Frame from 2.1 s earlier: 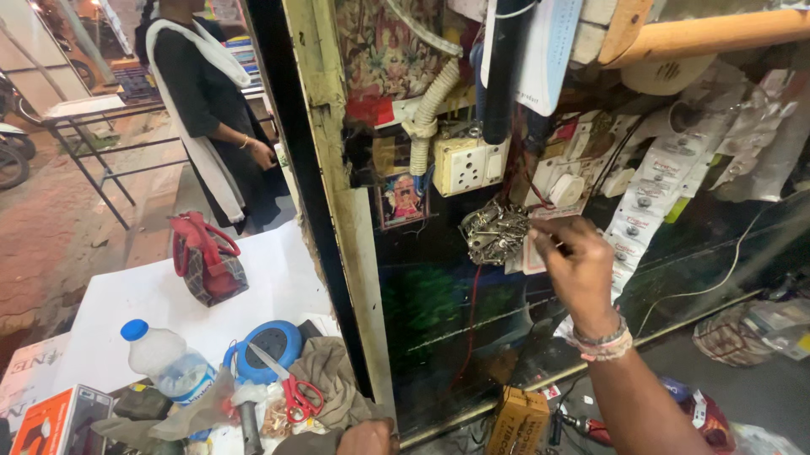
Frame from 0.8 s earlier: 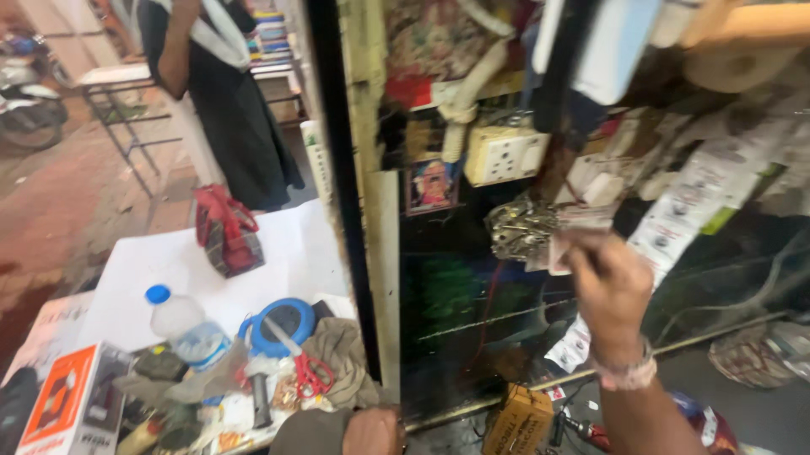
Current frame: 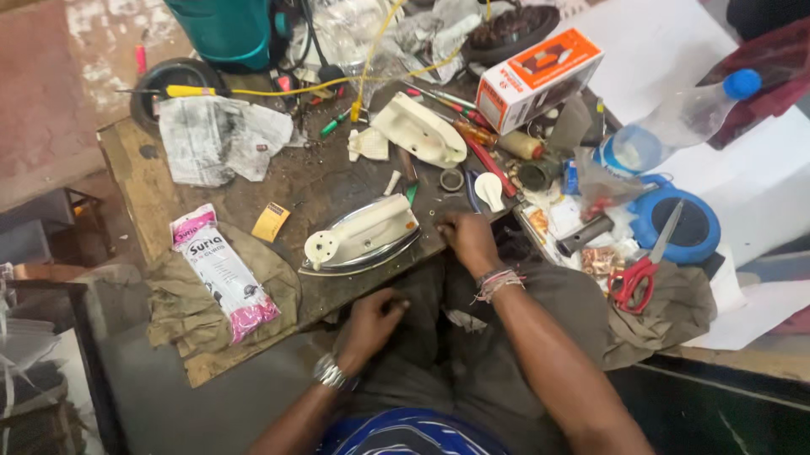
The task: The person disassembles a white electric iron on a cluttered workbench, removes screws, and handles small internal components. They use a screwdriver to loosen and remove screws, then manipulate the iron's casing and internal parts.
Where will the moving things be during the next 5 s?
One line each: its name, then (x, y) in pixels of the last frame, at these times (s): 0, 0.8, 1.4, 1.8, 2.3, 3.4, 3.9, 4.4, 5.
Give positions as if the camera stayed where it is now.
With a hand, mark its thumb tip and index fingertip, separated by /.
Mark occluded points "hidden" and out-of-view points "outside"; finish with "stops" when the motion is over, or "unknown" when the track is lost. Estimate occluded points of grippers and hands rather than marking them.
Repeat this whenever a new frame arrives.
amber-handled screwdriver: (466, 129) (466, 129) (466, 129) (466, 129) (466, 129) (379, 228) (344, 230) (339, 238) (341, 232)
left hand: (403, 310)/(401, 304) (336, 265)/(331, 244) (338, 262)/(333, 233) (359, 249)/(350, 226) (355, 249)/(348, 230) (366, 254)/(372, 229) (364, 252)/(367, 242) (364, 256)/(367, 242) (367, 249)/(372, 237)
right hand: (438, 236)/(439, 230) (448, 238)/(446, 228) (457, 224)/(460, 216) (485, 194)/(483, 186) (476, 169)/(470, 146) (399, 224)/(407, 174) (356, 227)/(350, 185) (332, 207)/(329, 206) (333, 183)/(330, 192)

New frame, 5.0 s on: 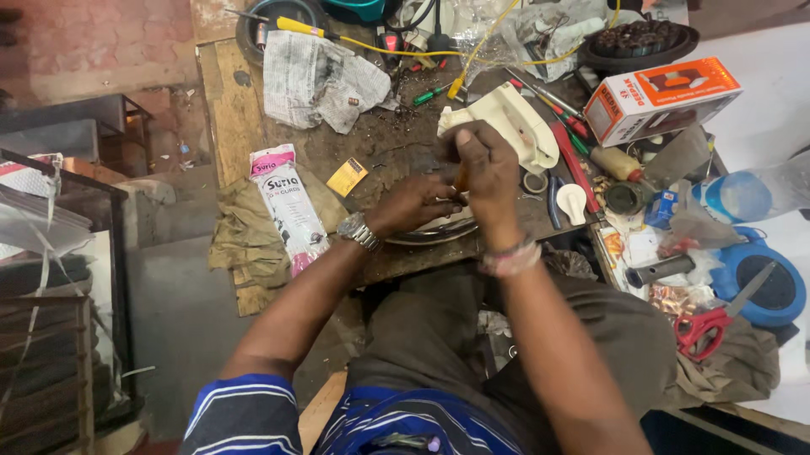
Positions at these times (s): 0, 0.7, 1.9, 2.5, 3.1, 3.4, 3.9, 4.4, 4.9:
amber-handled screwdriver: (458, 187) (482, 179) (465, 194) (466, 193) (471, 187) (467, 189) (465, 187) (472, 177) (469, 179)
left hand: (452, 213)/(458, 201) (405, 247)/(391, 181) (398, 251)/(396, 200) (408, 247)/(404, 194) (406, 247)/(407, 195) (404, 247)/(406, 195) (399, 254)/(403, 193) (469, 199)/(463, 191) (461, 202)/(465, 194)
right hand: (463, 133)/(450, 142) (508, 136)/(492, 132) (450, 174)/(455, 192) (466, 151)/(460, 173) (478, 161)/(465, 171) (467, 133)/(464, 144) (444, 146)/(455, 155) (488, 174)/(476, 174) (468, 190)/(461, 155)

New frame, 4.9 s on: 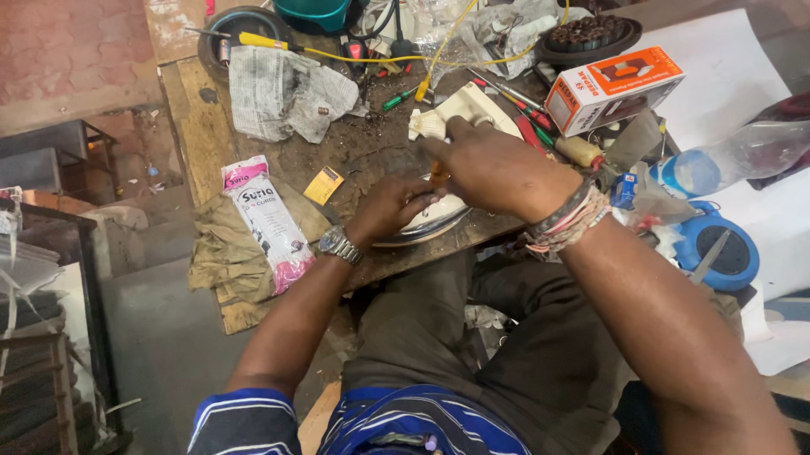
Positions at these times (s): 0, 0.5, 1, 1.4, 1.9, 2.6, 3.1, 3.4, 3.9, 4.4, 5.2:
amber-handled screwdriver: (438, 174) (434, 177) (439, 178) (442, 173) (455, 178) (453, 185) (474, 189) (463, 187) (466, 194) (504, 190) (462, 181)
left hand: (435, 201)/(439, 193) (435, 200)/(435, 189) (438, 200)/(437, 189) (436, 199)/(436, 188) (432, 203)/(435, 194) (437, 201)/(433, 193) (437, 206)/(433, 194) (435, 203)/(435, 195) (433, 203)/(431, 191) (434, 205)/(434, 192) (427, 193)/(420, 184)
right hand: (438, 186)/(429, 154) (440, 170)/(455, 151) (452, 157)/(462, 152) (438, 162)/(453, 148) (439, 174)/(421, 171) (437, 163)/(449, 153) (427, 181)/(425, 159) (417, 165)/(444, 154) (431, 173)/(447, 163) (437, 175)/(432, 166) (434, 225)/(437, 204)

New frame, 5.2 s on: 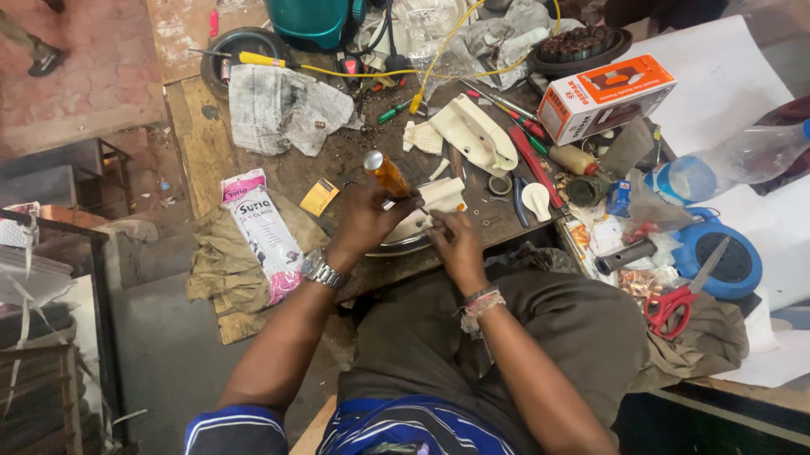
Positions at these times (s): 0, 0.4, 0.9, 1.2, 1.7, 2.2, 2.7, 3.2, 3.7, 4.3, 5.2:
amber-handled screwdriver: (401, 192) (330, 165) (314, 227) (325, 226) (352, 229) stops
left hand: (418, 202)/(412, 193) (364, 189)/(366, 181) (321, 245)/(314, 248) (326, 243)/(321, 244) (369, 244)/(365, 195) (382, 242)/(382, 205) (381, 241)/(383, 205) (384, 241)/(384, 205) (442, 281)/(445, 265) (488, 239)/(486, 229) (483, 233)/(485, 220)
right hand: (429, 233)/(432, 213) (428, 222)/(427, 216) (425, 223)/(425, 216) (424, 226)/(424, 216) (432, 222)/(432, 211) (429, 229)/(422, 216) (427, 229)/(421, 218) (427, 228)/(420, 216) (510, 217)/(513, 207) stops

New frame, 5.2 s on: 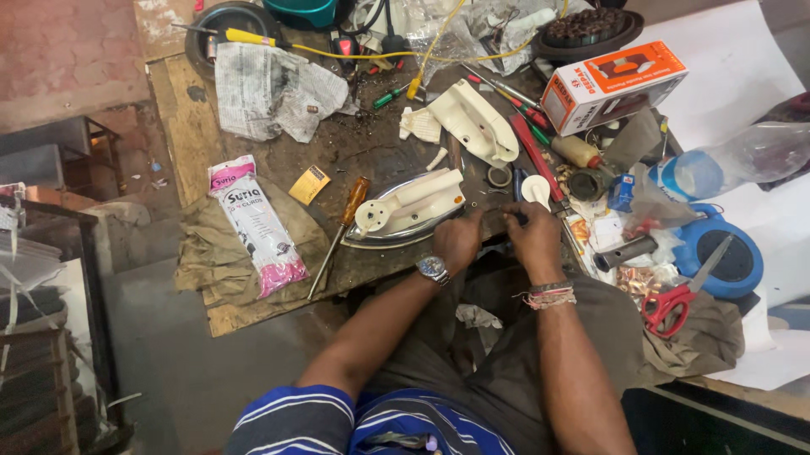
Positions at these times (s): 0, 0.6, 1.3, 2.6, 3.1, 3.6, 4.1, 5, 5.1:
small metal screw: (504, 214) hidden hidden (433, 240) (436, 241) (443, 245) (449, 239) (498, 213) (497, 212)
left hand: (476, 225)/(480, 213) (461, 234)/(456, 229) (467, 235)/(462, 229) (424, 236)/(427, 233) (426, 237)/(430, 234) (434, 246)/(437, 242) (442, 238)/(447, 233) (468, 230)/(467, 225) (474, 233)/(472, 228)
right hand: (507, 215)/(509, 206) (493, 224)/(496, 213) (481, 218)/(487, 214) (444, 244)/(439, 238) (446, 244)/(440, 239) (453, 248)/(447, 244) (454, 246)/(452, 230) (502, 221)/(503, 215) (502, 222)/(502, 215)

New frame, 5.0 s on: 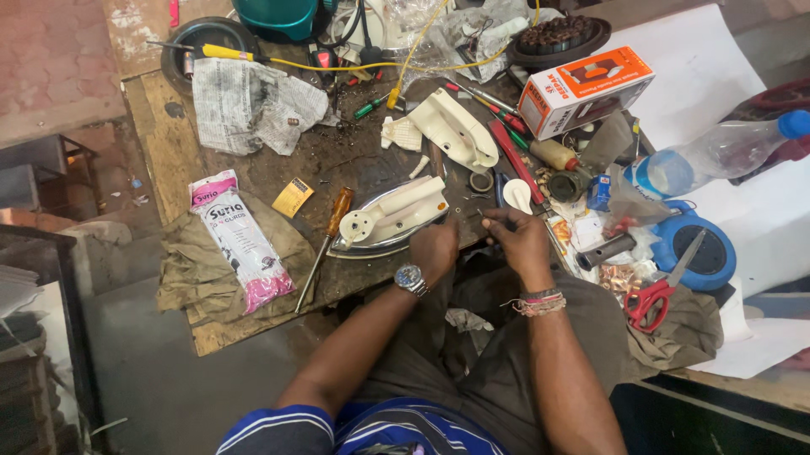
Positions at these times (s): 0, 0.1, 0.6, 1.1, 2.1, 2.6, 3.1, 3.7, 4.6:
small metal screw: (481, 215) (480, 215) (459, 227) (455, 230) (430, 240) (416, 256) (417, 233) hidden hidden
left hand: (453, 233)/(451, 228) (459, 236)/(457, 231) (445, 222)/(450, 219) (447, 229)/(448, 218) (422, 245)/(427, 236) (411, 255)/(415, 256) (404, 260)/(401, 254) (405, 285)/(400, 271) (407, 289)/(402, 276)
right hand: (485, 223)/(486, 216) (485, 223)/(485, 217) (467, 231)/(464, 225) (461, 235)/(460, 227) (438, 243)/(435, 232) (422, 260)/(416, 249) (419, 238)/(419, 227) (408, 228)/(404, 219) (407, 228)/(399, 218)

